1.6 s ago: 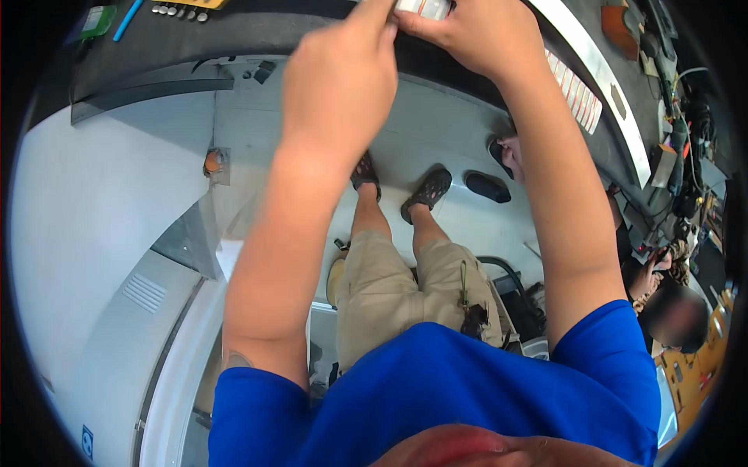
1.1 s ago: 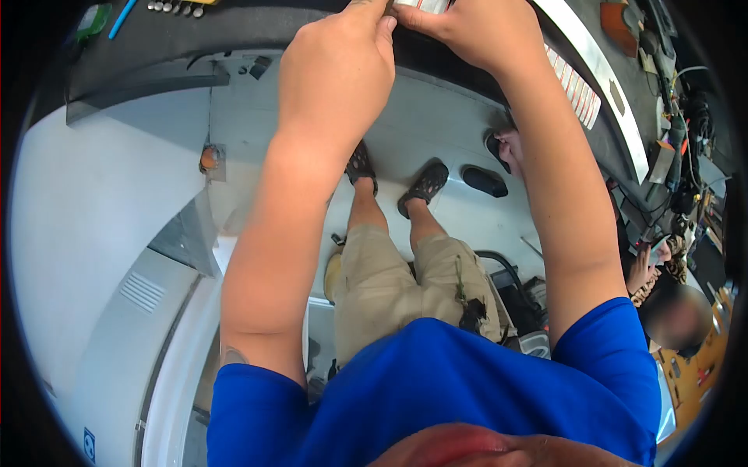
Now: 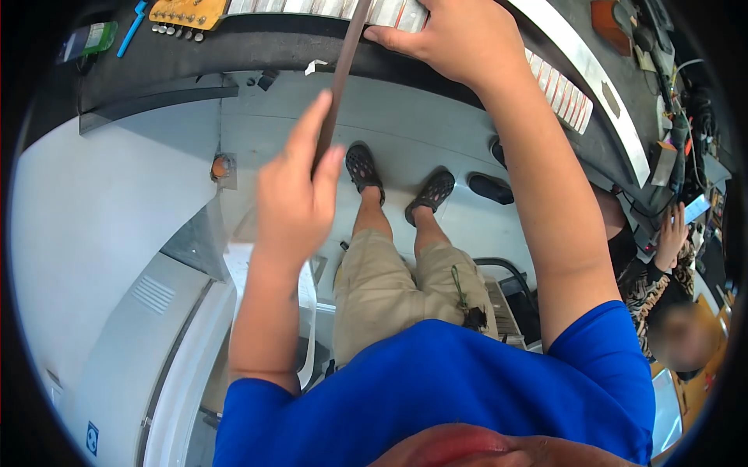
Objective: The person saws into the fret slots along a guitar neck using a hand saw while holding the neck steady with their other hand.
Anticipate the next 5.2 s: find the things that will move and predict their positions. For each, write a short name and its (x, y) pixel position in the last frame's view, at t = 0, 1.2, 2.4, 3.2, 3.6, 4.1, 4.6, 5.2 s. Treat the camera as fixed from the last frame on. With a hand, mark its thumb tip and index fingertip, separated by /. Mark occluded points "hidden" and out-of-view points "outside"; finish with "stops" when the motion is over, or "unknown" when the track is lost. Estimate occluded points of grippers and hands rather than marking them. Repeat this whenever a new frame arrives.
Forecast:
long thin metal fret file: (342, 72) (352, 92) (371, 108) (386, 73) (388, 36) (370, 100) (366, 94) (408, 10)
guitar neck with taped fretboard: (397, 14) (404, 13) (421, 20) (441, 26) (440, 25) (438, 24) (449, 28) (436, 26)
left hand: (335, 150)/(327, 96) (343, 175)/(338, 133) (360, 191)/(360, 149) (371, 149)/(374, 103) (365, 123)/(369, 71) (358, 165)/(371, 119) (356, 166)/(357, 122) (388, 65)/(390, 23)
right hand: (386, 32)/(429, 14) (391, 35)/(432, 16) (416, 44)/(447, 9) (435, 44)/(461, 26) (429, 40)/(458, 23) (438, 39)/(459, 22) (445, 45)/(467, 28) (425, 40)/(456, 24)

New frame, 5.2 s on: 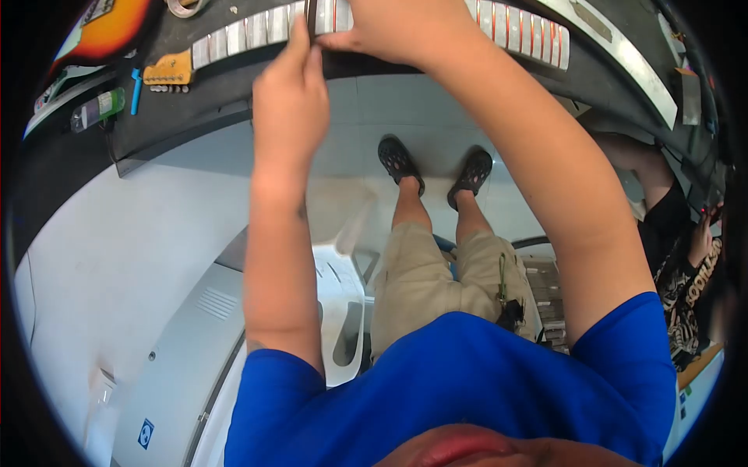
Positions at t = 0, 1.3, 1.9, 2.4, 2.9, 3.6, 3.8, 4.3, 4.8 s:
long thin metal fret file: (312, 14) (311, 22) (314, 84) (317, 107) (314, 93) (299, 124) (310, 109) (309, 105) (310, 88)
guitar neck with taped fretboard: (344, 15) (334, 18) (332, 15) (332, 13) (333, 13) (322, 16) stops
left hand: (315, 68)/(304, 31) (313, 58)/(303, 21) (325, 162)/(307, 120) (321, 166)/(306, 124) (322, 170)/(308, 126) (302, 206)/(292, 167) (312, 188)/(301, 150) (316, 166)/(298, 125) (313, 168)/(296, 125)
right hand: (338, 32)/(365, 4) (331, 31)/(359, 1) (326, 32)/(354, 0) (328, 32)/(357, 2) (328, 31)/(356, 2) (325, 37)/(355, 3) (322, 37)/(353, 4) (321, 35)/outside (318, 41)/(344, 0)

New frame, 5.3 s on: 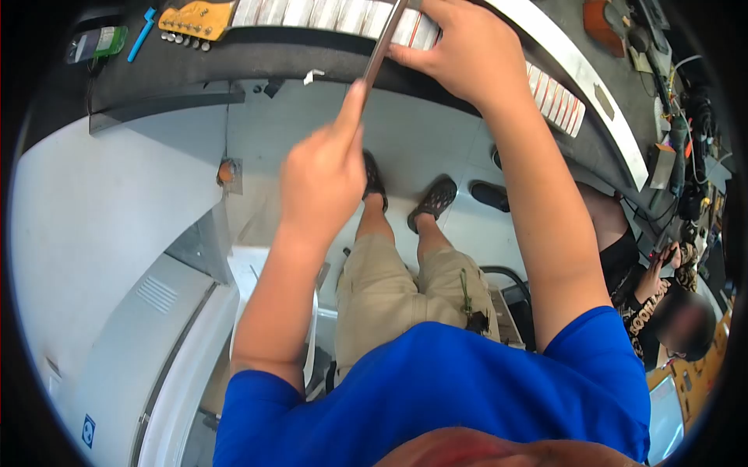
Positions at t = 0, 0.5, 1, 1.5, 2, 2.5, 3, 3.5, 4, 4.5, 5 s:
long thin metal fret file: (379, 54) (390, 27) (396, 12) (396, 7) (394, 24) (373, 90) (366, 115) (371, 87) (389, 30) (342, 157) (393, 24)
left hand: (356, 131)/(361, 84) (367, 106)/(372, 61) (379, 61)/(387, 22) (378, 70)/(391, 18) (376, 84)/(379, 36) (358, 171)/(357, 127) (354, 177)/(352, 131) (352, 170)/(354, 123) (373, 101)/(373, 55) (327, 232)/(325, 195) (375, 100)/(377, 52)

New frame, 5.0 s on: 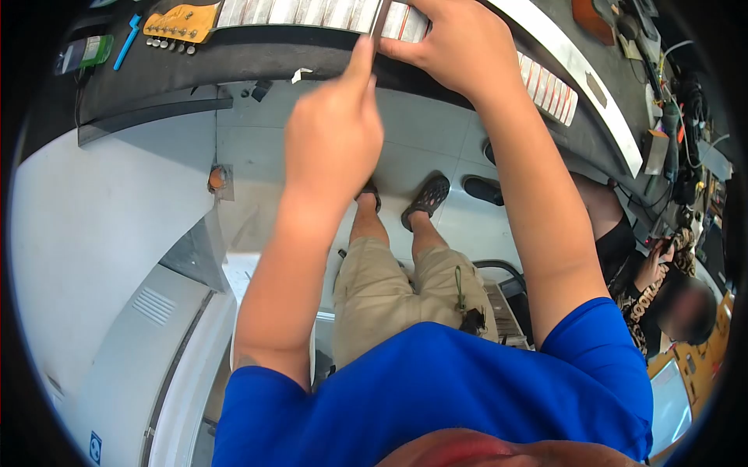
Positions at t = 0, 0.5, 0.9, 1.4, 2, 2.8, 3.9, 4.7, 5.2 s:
long thin metal fret file: (381, 18) (384, 9) (379, 15) (384, 3) (378, 19) (334, 142) (358, 115) (386, 13) (390, 8)
left hand: (364, 95)/(365, 46) (373, 58)/(374, 23) (361, 94)/(364, 49) (373, 53)/(376, 15) (364, 93)/(361, 49) (321, 217)/(319, 179) (350, 198)/(334, 158) (366, 72)/(372, 25) (376, 66)/(377, 26)

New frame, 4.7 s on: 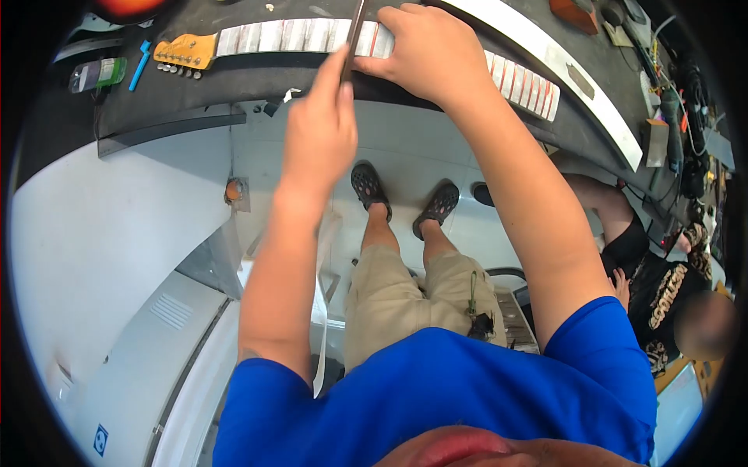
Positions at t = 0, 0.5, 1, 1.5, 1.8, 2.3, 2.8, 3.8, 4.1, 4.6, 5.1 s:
long thin metal fret file: (354, 33) (359, 28) (354, 42) (345, 86) (311, 134) (317, 138) (336, 88) (346, 42) (336, 119) (328, 149) (322, 124)
guitar neck with taped fretboard: (370, 39) (373, 39) (375, 39) (373, 39) (370, 39) (349, 37) (352, 36) (359, 38) (363, 38) (367, 38) (348, 36)
left hand: (341, 88)/(343, 46) (351, 82)/(349, 45) (340, 105)/(339, 61) (334, 159)/(333, 118) (318, 210)/(305, 172) (315, 209)/(308, 171) (332, 161)/(327, 119) (343, 111)/(336, 68) (328, 179)/(326, 137) (323, 226)/(317, 183) (312, 198)/(305, 160)
right hand: (366, 58)/(397, 32) (366, 61)/(394, 38) (368, 55)/(397, 31) (362, 60)/(395, 30) (363, 62)/(394, 30) (350, 63)/(383, 27) (355, 59)/(378, 22) (359, 55)/(390, 36) (359, 59)/(391, 28) stops

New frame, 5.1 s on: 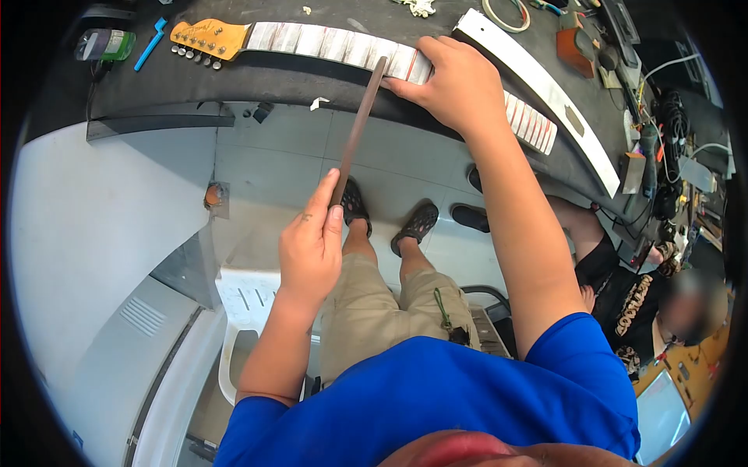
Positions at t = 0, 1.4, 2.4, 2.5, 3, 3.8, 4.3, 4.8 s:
long thin metal fret file: (354, 138) (372, 126) (384, 98) (398, 52) (340, 137) (336, 72) (316, 130) (358, 124)
guitar neck with taped fretboard: (386, 56) (403, 63) (403, 63) (402, 63) (392, 59) (397, 60) (391, 58) (388, 59)
left hand: (336, 209)/(332, 171) (363, 195)/(361, 154) (370, 167)/(370, 125) (382, 109)/(384, 70) (328, 207)/(322, 169) (351, 136)/(325, 92) (317, 208)/(302, 168) (345, 203)/(348, 157)
right hand: (396, 82)/(426, 58) (399, 84)/(429, 61) (399, 83)/(425, 60) (399, 82)/(427, 59) (391, 83)/(425, 56) (406, 89)/(427, 42) (469, 109)/(488, 78) (396, 90)/(423, 55)

